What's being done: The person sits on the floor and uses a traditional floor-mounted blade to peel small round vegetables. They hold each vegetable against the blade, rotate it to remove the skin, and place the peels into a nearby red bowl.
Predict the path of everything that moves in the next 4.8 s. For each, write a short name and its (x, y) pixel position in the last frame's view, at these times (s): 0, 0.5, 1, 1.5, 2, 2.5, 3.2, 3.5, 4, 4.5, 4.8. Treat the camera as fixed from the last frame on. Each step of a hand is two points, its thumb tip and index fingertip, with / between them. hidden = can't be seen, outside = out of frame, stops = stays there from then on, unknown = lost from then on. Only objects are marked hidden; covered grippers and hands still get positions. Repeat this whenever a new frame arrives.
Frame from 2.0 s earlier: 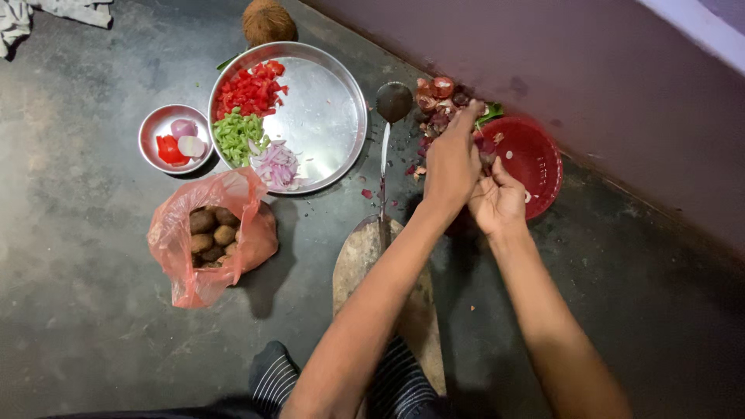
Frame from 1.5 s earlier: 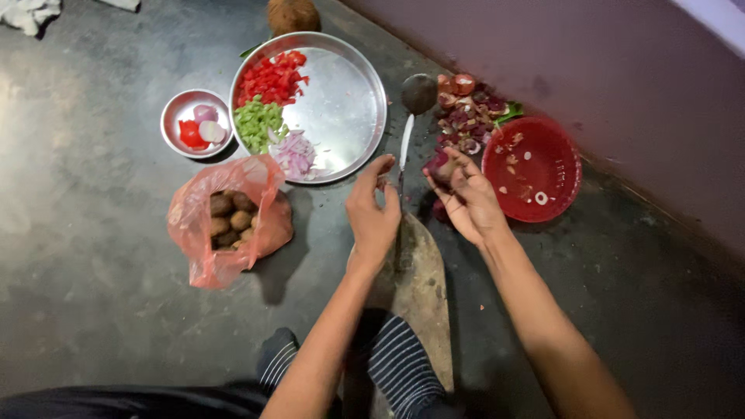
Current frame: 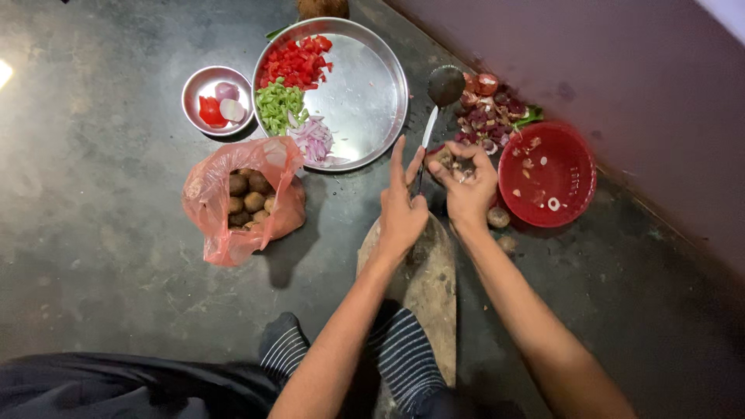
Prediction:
small beetroot: (440, 162) (441, 160) (441, 159) (439, 155) (440, 150) stops
left hand: (415, 198)/(397, 134) (415, 197)/(390, 134) (416, 199)/(391, 134) (416, 196)/(391, 132) (415, 189)/(418, 135) stops
right hand: (432, 165)/(453, 155) (435, 171)/(453, 145) (440, 168)/(453, 151) (435, 168)/(446, 150) (449, 158)/(452, 137) (430, 154)/(446, 141) (440, 154)/(447, 135) (432, 153)/(448, 135) (448, 155)/(453, 135) (444, 148)/(458, 129) (439, 156)/(455, 134)

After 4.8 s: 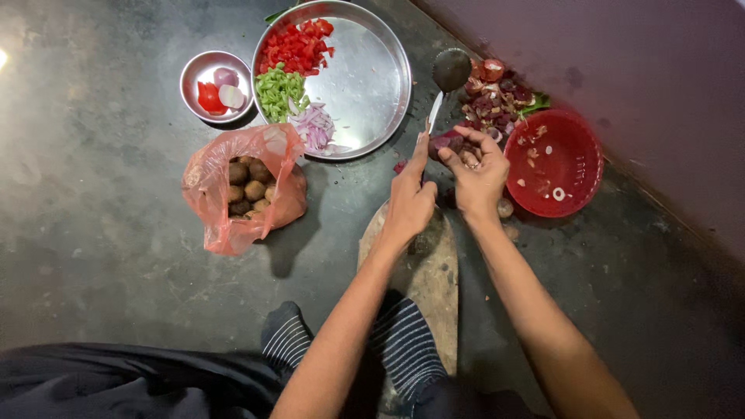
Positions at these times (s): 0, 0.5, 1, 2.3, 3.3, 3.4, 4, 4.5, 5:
small beetroot: (445, 145) (451, 142) (448, 142) (446, 126) (443, 148) (444, 144) (445, 152) (445, 137) (444, 154)
left hand: (426, 185)/(422, 133) (426, 182)/(423, 128) (426, 185)/(425, 131) (418, 170)/(419, 128) (420, 181)/(421, 135) (420, 183)/(420, 134) (425, 185)/(425, 135) (422, 179)/(422, 132) (423, 191)/(425, 139)
right hand: (441, 151)/(458, 129) (448, 145)/(456, 124) (441, 152)/(450, 128) (451, 123)/(456, 109) (441, 157)/(458, 147) (439, 152)/(458, 141) (444, 163)/(460, 155) (446, 145)/(462, 141) (444, 160)/(456, 151)

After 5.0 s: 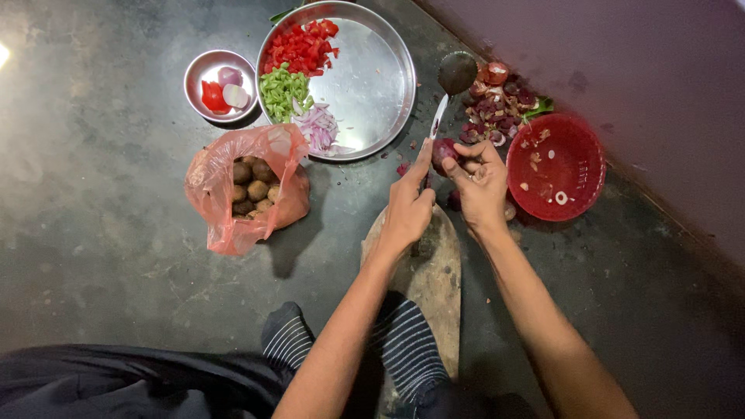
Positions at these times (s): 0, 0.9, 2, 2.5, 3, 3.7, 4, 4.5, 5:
small beetroot: (446, 155) (447, 147) (448, 138) (448, 140) (446, 135) (448, 145) (446, 131) (445, 153) (445, 130)
left hand: (425, 191)/(427, 139) (426, 190)/(429, 137) (423, 177)/(421, 127) (425, 182)/(428, 129) (421, 175)/(423, 125) (425, 187)/(429, 134) (424, 170)/(426, 122) (426, 193)/(420, 140) (422, 173)/(420, 123)
right hand: (445, 160)/(458, 152) (461, 147)/(458, 143) (463, 138)/(461, 127) (443, 144)/(453, 125) (453, 135)/(460, 129) (454, 149)/(453, 128) (445, 132)/(447, 115) (447, 162)/(446, 139) (440, 137)/(448, 119)

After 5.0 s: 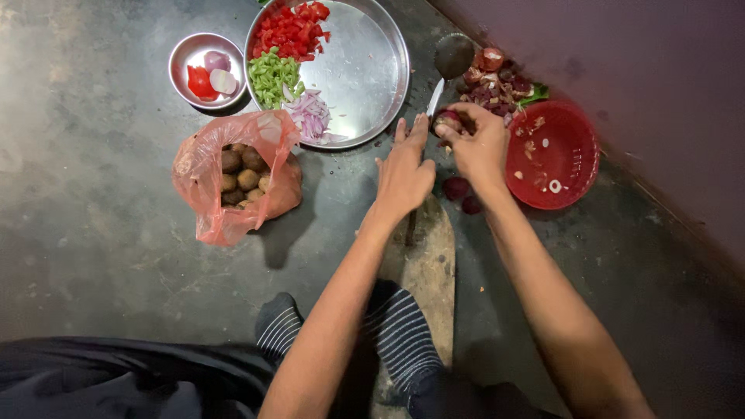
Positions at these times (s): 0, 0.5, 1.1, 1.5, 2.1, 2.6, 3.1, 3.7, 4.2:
small beetroot: (447, 122) (446, 144) (444, 134) (443, 125) (442, 128) (442, 137) (439, 132) (438, 123) (444, 116)
left hand: (423, 167)/(421, 115) (429, 190)/(427, 130) (434, 179)/(423, 128) (433, 166)/(423, 119) (432, 176)/(423, 121) (436, 187)/(422, 130) (440, 172)/(418, 121) (444, 160)/(420, 112) (424, 124)/(436, 114)
right hand: (442, 130)/(450, 111) (449, 151)/(452, 130) (437, 146)/(447, 117) (433, 134)/(450, 109) (444, 136)/(444, 110) (439, 144)/(446, 121) (441, 131)/(443, 115) (445, 118)/(445, 106) (454, 101)/(448, 102)

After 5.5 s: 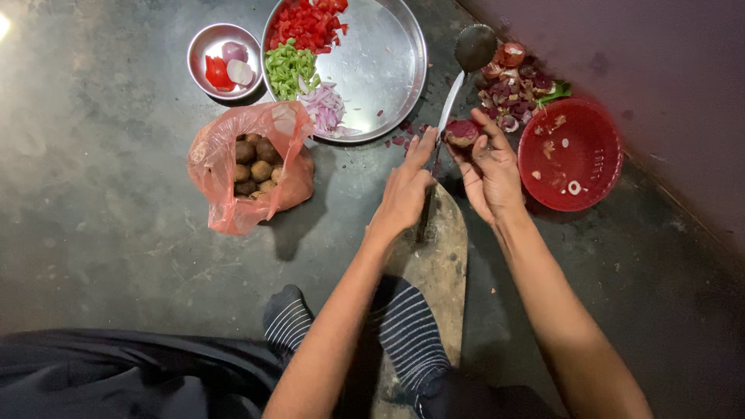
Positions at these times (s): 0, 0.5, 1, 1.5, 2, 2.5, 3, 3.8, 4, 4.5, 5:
small beetroot: (461, 133) (461, 138) (464, 123) (455, 130) (459, 115) (458, 135) (459, 117) (461, 127) (460, 114) (458, 133) (462, 112)
left hand: (427, 177)/(431, 130) (437, 181)/(439, 129) (440, 176)/(439, 124) (438, 173)/(438, 117) (430, 161)/(431, 108) (439, 172)/(441, 114) (440, 172)/(437, 114) (443, 174)/(440, 117) (442, 169)/(437, 111) (443, 182)/(441, 123) (441, 159)/(437, 106)
right hand: (481, 137)/(475, 112) (467, 146)/(471, 122) (462, 132)/(471, 109) (445, 140)/(462, 113) (476, 111)/(473, 94) (463, 148)/(475, 126) (452, 124)/(471, 109) (459, 137)/(471, 116) (457, 117)/(471, 104) (459, 142)/(468, 117) (456, 113)/(464, 97)

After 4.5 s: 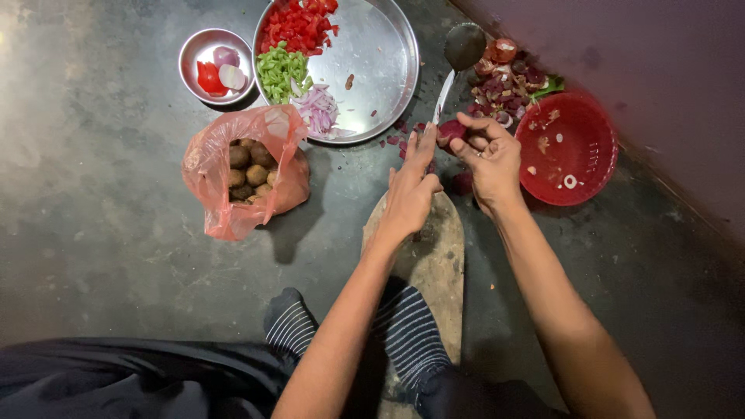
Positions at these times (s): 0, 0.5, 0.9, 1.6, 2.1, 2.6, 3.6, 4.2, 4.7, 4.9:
small beetroot: (451, 133) (455, 112) (453, 126) (454, 115) (455, 125) (455, 126) (442, 118) (434, 118) (440, 121) (442, 125)
brown strip of beetroot peel: (349, 81) (349, 81) (349, 81) (349, 81) (349, 81) (349, 81) hidden (349, 89) (373, 114) (373, 114)
left hand: (437, 181)/(433, 123) (435, 159)/(429, 106) (436, 174)/(432, 115) (438, 157)/(430, 105) (440, 172)/(433, 114) (440, 176)/(433, 120) (363, 103)/(360, 89) (350, 91)/(345, 90) (371, 116)/(365, 116) (374, 115)/(363, 116)
right hand: (451, 141)/(459, 117) (448, 113)/(456, 97) (462, 131)/(465, 111) (446, 108)/(463, 101) (465, 130)/(469, 110) (452, 136)/(464, 110) (444, 121)/(445, 100) (442, 120)/(441, 104) (444, 121)/(445, 108) (445, 125)/(445, 112)

